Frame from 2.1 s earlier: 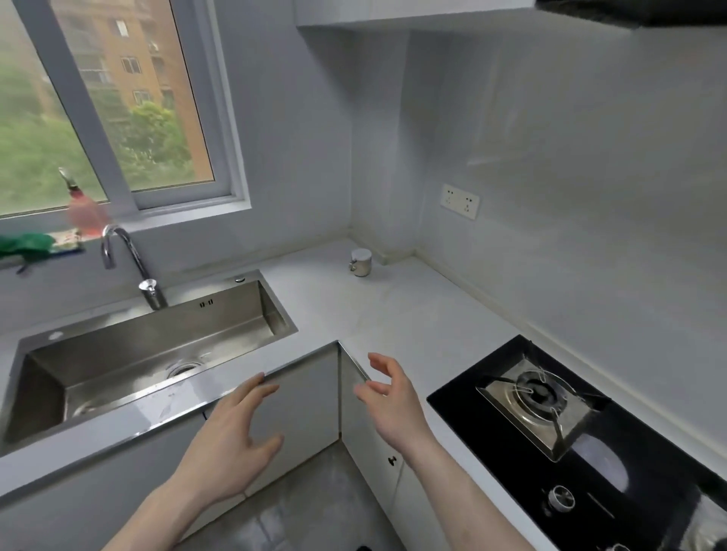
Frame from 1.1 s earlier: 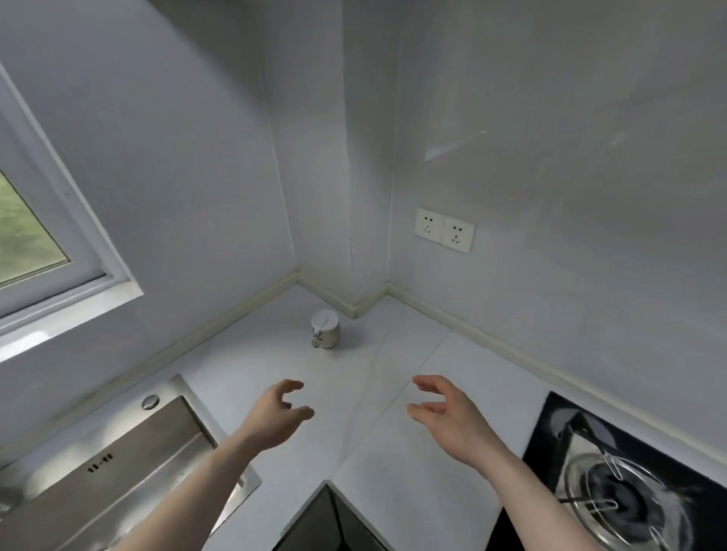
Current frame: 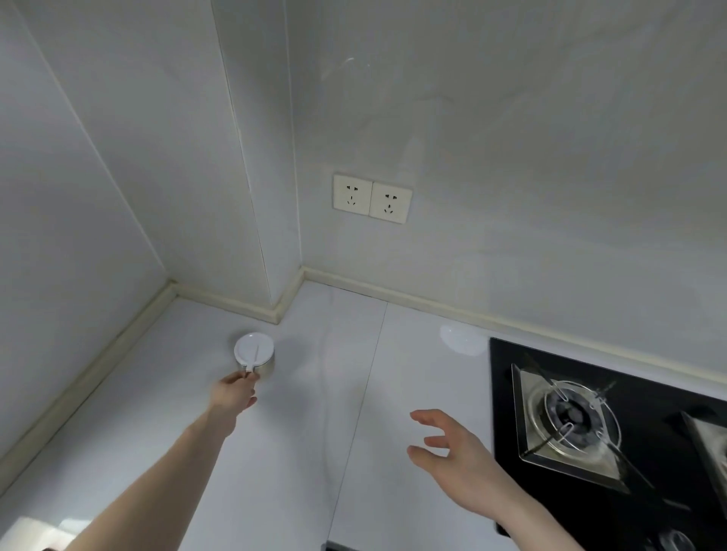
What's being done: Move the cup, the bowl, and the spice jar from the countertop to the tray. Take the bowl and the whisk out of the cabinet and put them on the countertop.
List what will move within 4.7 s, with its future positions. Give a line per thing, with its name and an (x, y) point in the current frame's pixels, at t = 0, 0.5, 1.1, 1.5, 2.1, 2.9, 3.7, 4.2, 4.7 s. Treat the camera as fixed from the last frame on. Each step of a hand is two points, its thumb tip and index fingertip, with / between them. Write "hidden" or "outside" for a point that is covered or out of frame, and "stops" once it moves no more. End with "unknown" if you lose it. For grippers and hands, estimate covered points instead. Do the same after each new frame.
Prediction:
glass spice jar with white lid and handle: (254, 354) (341, 423) outside outside outside outside outside outside hidden
left hand: (255, 379)/(256, 381) (311, 442)/(324, 452) outside outside outside outside outside outside unknown
right hand: (411, 442)/(409, 412) (456, 489)/(453, 453) outside outside outside outside outside outside unknown

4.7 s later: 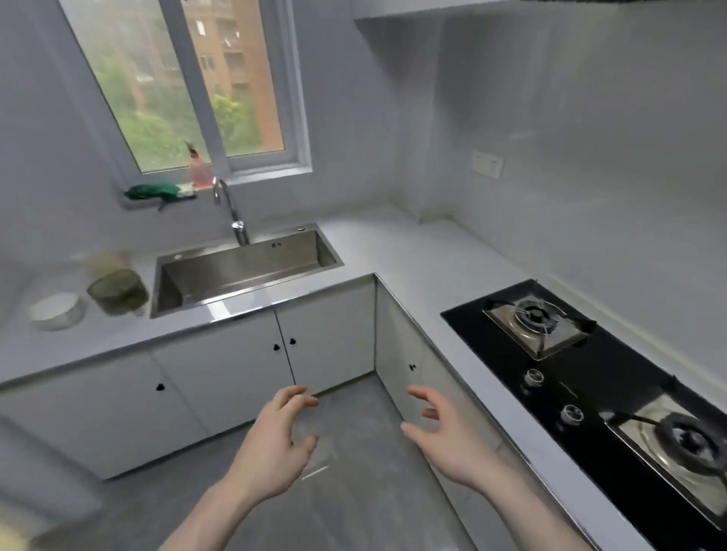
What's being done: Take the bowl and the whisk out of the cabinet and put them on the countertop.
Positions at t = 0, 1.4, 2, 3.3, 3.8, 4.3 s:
white bowl with dark rim: (56, 310) (56, 310) (56, 310) (104, 282) (224, 264) (342, 305)
green transparent cup with handle: (117, 292) (117, 292) (117, 292) (158, 284) (268, 291) (377, 362)
left hand: (315, 432)/(319, 405) (74, 299)/(69, 291) (43, 305)/(44, 318) (81, 289)/(89, 290) (201, 271)/(207, 275) (320, 302)/(321, 311)
right hand: (403, 422)/(404, 388) (143, 267)/(143, 260) (113, 289)/(129, 290) (162, 275)/(158, 290) (263, 295)/(252, 310) (361, 374)/(347, 384)

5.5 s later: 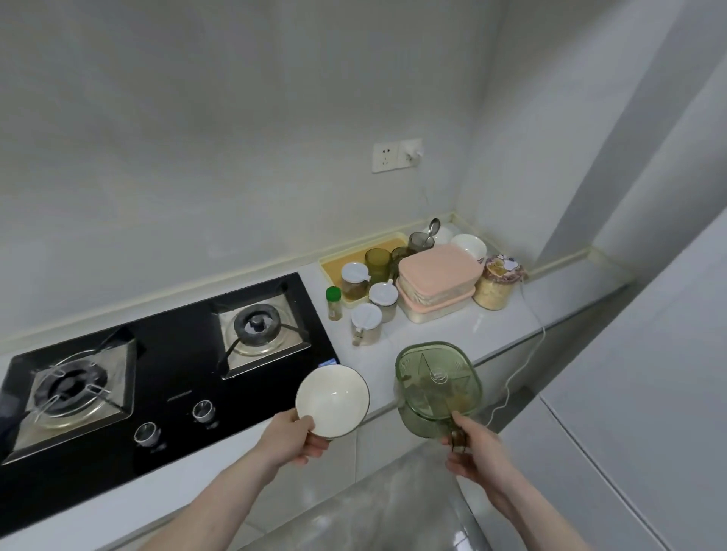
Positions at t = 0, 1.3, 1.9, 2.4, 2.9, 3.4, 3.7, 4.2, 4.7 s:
white bowl with dark rim: (332, 401) (379, 362) (379, 355) (380, 348) stops
green transparent cup with handle: (437, 389) (474, 327) stops
left hand: (305, 428)/(317, 427) (361, 369)/(365, 370) (360, 359)/(360, 359) (355, 398)/(350, 393) outside unknown
right hand: (452, 415)/(445, 429) (460, 330)/(457, 345) (455, 345)/(454, 349) (421, 375)/(415, 371) outside unknown

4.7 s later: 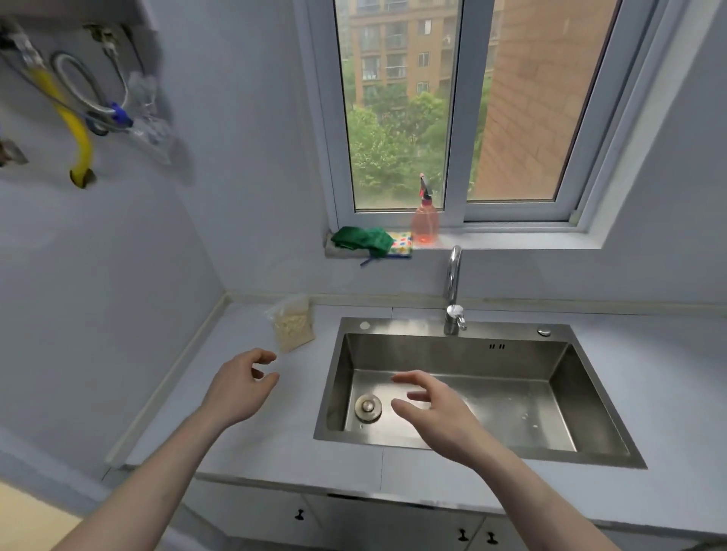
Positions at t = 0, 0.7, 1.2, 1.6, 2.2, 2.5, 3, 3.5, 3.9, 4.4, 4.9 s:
clear bag of pale powder: (292, 324) (289, 321) (283, 327) (271, 350) (263, 348) (258, 349) (291, 364) outside hidden hidden hidden
clear bag of oat flakes: hidden hidden (258, 276) (258, 276) (269, 298) (260, 291) (283, 323) outside hidden hidden hidden
left hand: (275, 375)/(275, 359) (275, 312)/(270, 302) (271, 315)/(268, 318) (255, 330)/(253, 334) (245, 336)/(244, 339) (247, 338)/(243, 342) (288, 355)/(282, 357) outside unknown
right hand: (394, 399)/(390, 380) (326, 324)/(329, 314) (308, 300)/(312, 288) (306, 333)/(302, 323) (318, 352)/(314, 352) (305, 335)/(305, 338) (349, 367)/(345, 369) outside unknown

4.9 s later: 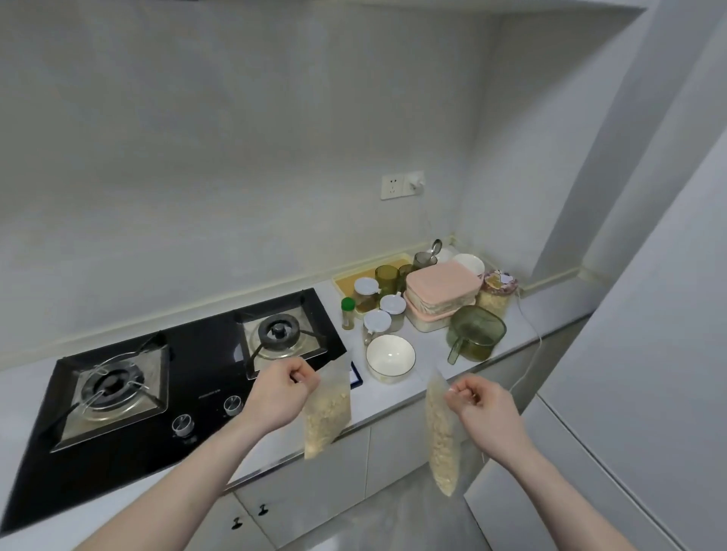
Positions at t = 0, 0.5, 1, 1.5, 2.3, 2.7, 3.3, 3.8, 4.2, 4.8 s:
clear bag of pale powder: (326, 408) (377, 323) (370, 290) (372, 286) (383, 268) (383, 268) hidden hidden hidden hidden
clear bag of oat flakes: (442, 435) (461, 330) (429, 303) (423, 303) (422, 303) hidden hidden hidden hidden hidden
left hand: (315, 379)/(315, 387) (342, 325)/(349, 327) (347, 301)/(350, 304) (356, 301)/(358, 306) (366, 276)/(363, 271) (414, 143)/(411, 119) outside outside outside outside
right hand: (450, 395)/(453, 406) (462, 319)/(470, 326) (432, 300)/(438, 301) (439, 303)/(438, 303) (430, 284)/(427, 273) (451, 157)/(452, 136) outside outside outside outside

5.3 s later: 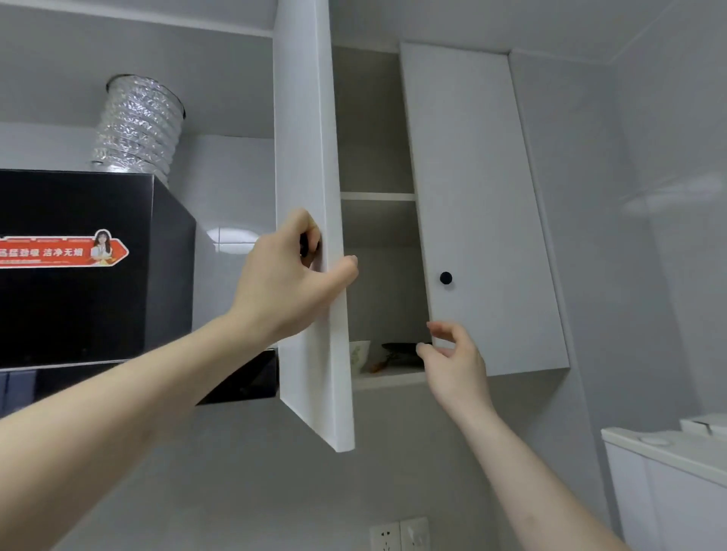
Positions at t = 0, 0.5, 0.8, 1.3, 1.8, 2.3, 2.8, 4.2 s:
white cabinet door with black knob: (310, 216) (254, 212) (254, 212) (257, 228) stops
white bowl with floral pattern: (358, 357) (358, 357) (358, 357) (358, 357) (354, 354) (352, 353) (351, 351) (341, 348)
wire whisk with wooden handle: (379, 365) (379, 365) (379, 365) (379, 365) (379, 365) (379, 365) (379, 365) (377, 346)
left hand: (348, 258)/(307, 253) (252, 264)/(225, 257) (258, 267)/(231, 251) (375, 300)/(380, 273) (374, 350)/(357, 331) (356, 350)/(332, 344) (355, 349)/(332, 344) (349, 352)/(325, 347)
right hand: (425, 344)/(429, 322) (402, 390)/(403, 365) (377, 386)/(374, 365) (416, 404)/(412, 377) (430, 399)/(432, 366) (396, 358)/(399, 340) (405, 360)/(404, 354) (389, 349)/(383, 347)

